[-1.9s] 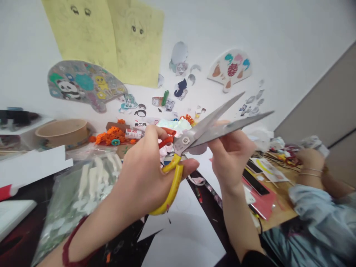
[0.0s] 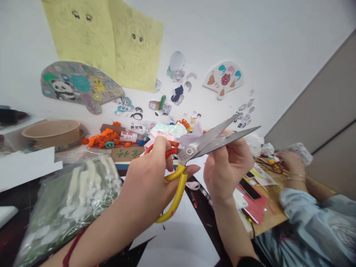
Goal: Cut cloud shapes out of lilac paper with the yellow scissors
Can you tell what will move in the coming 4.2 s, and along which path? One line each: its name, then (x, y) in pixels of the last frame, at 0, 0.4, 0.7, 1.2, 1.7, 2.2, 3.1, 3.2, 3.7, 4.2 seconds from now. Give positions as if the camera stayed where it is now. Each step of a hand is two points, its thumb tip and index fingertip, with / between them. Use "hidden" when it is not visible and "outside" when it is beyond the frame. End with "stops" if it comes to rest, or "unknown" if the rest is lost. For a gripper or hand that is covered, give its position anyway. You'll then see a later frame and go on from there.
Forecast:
scissors with yellow and red handles: (188, 153) (188, 152) (188, 152) (189, 153) (181, 149) (188, 153) stops
small lilac paper cloud cutout: (194, 135) (194, 134) (194, 134) (195, 136) (200, 147) (196, 136) (196, 134) (196, 134) (197, 135) (199, 135)
right hand: (212, 140)/(218, 138) (213, 139)/(217, 139) (213, 140)/(217, 138) (214, 141)/(221, 139) (219, 138)/(222, 136) (214, 143)/(222, 137) (217, 140)/(217, 136) (217, 140)/(217, 136) (216, 142)/(224, 138) (219, 141)/(223, 141)

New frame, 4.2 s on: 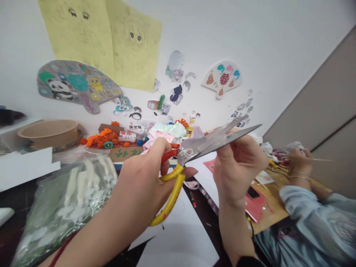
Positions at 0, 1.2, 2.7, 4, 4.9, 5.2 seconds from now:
scissors with yellow and red handles: (187, 153) (162, 134) (188, 153) (189, 153) (190, 155) (186, 152)
small lilac paper cloud cutout: (198, 134) (181, 169) (194, 137) (196, 136) (200, 139) (209, 153)
left hand: (190, 167)/(168, 162) (178, 150)/(161, 140) (192, 164)/(173, 156) (190, 165)/(171, 164) (189, 168)/(171, 164) (185, 166)/(169, 159)
right hand: (218, 140)/(221, 140) (180, 155)/(181, 156) (209, 141)/(215, 136) (213, 141)/(221, 140) (219, 145)/(227, 140) (218, 142)/(221, 138)

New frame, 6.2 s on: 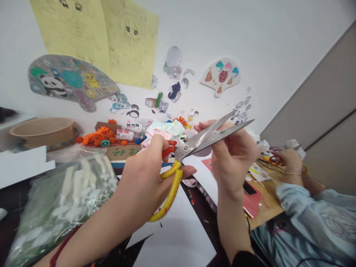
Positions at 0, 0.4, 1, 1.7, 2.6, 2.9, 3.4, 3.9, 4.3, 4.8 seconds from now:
scissors with yellow and red handles: (185, 149) (185, 149) (186, 153) (165, 137) (154, 128) (164, 136) (158, 128) (145, 159) (148, 173) (152, 177)
small lilac paper cloud cutout: (199, 146) (201, 148) (208, 150) (197, 154) (181, 171) (177, 170) (170, 159) (171, 169) (169, 170) (168, 173)
left hand: (185, 163)/(166, 159) (186, 163)/(167, 159) (181, 166)/(164, 161) (174, 144)/(162, 152) (170, 142)/(149, 140) (177, 150)/(154, 145) (177, 143)/(148, 135) (152, 168)/(138, 161) (151, 181)/(139, 179) (156, 188)/(141, 181)
right hand: (211, 136)/(213, 131) (212, 135)/(212, 132) (215, 140)/(219, 137) (204, 141)/(203, 145) (175, 155)/(177, 157) (173, 155)/(172, 156) (167, 145)/(166, 145) (169, 157)/(170, 156) (169, 163)/(170, 163) (170, 169)/(172, 167)

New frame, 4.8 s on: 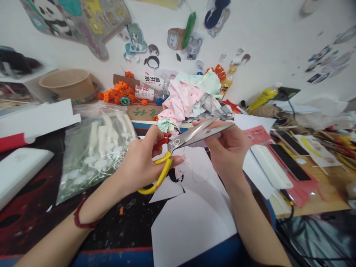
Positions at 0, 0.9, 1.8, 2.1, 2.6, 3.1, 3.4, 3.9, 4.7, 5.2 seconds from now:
scissors with yellow and red handles: (175, 143) (157, 144) (162, 144) (163, 147) (162, 133) (175, 147) (177, 147) (179, 149) stops
small lilac paper cloud cutout: (200, 142) (227, 127) (220, 129) (217, 130) (210, 132) (199, 144) (195, 151) (198, 148) stops
left hand: (180, 157)/(161, 146) (149, 143)/(151, 142) (155, 142)/(157, 147) (156, 144)/(157, 149) (165, 145)/(150, 134) (181, 158)/(163, 147) (185, 160)/(165, 151) (187, 162)/(167, 152) (185, 162)/(166, 154) (185, 163)/(166, 156)
right hand: (203, 135)/(208, 132) (240, 113)/(240, 114) (227, 115)/(229, 116) (224, 117)/(226, 117) (215, 119)/(218, 118) (201, 135)/(205, 132) (202, 137)/(205, 134) stops

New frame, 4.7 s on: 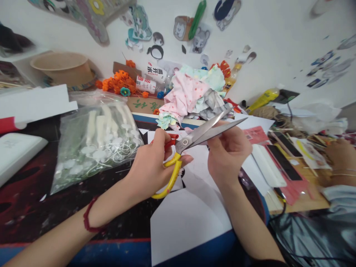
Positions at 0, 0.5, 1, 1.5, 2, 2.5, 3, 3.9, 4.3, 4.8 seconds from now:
scissors with yellow and red handles: (184, 142) (184, 143) (185, 144) (178, 138) (182, 141) (183, 145) (182, 142) (167, 132) (167, 132) (178, 140)
small lilac paper cloud cutout: (205, 142) (205, 143) (208, 143) (203, 139) (205, 139) (215, 143) (216, 142) (191, 150) (189, 153) (192, 157)
left hand: (188, 155)/(169, 147) (188, 156)/(169, 149) (189, 156)/(169, 148) (186, 150)/(166, 146) (186, 155)/(168, 147) (190, 159)/(170, 145) (186, 158)/(167, 145) (185, 151)/(158, 140) (183, 150)/(160, 139) (188, 160)/(167, 145)
right hand: (207, 134)/(214, 127) (207, 134)/(215, 127) (207, 135)/(214, 131) (211, 130)/(215, 128) (207, 131)/(214, 126) (211, 132)/(216, 129) (212, 131)/(217, 132) (181, 148)/(182, 151) (184, 146)/(184, 147) (184, 146)/(187, 144)

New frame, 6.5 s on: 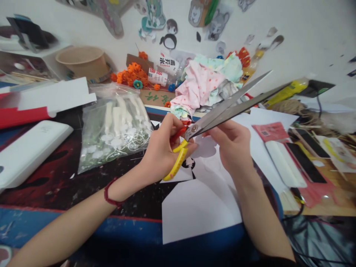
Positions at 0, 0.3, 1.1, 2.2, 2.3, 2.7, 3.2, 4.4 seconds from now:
scissors with yellow and red handles: (192, 130) (193, 131) (194, 131) (194, 131) (194, 131) (196, 133) (196, 133) (190, 139)
left hand: (199, 149)/(180, 135) (200, 151)/(180, 135) (204, 151)/(181, 136) (204, 149)/(179, 135) (203, 148)/(179, 136) (203, 148)/(179, 137) (204, 148)/(181, 137) (191, 153)/(176, 135)
right hand: (206, 127)/(205, 128) (196, 137)/(197, 132) (195, 137)/(196, 132) (193, 142)/(194, 136) (193, 141)/(195, 136) (196, 138)/(200, 136) (196, 137)/(200, 137) (223, 134)/(229, 134)

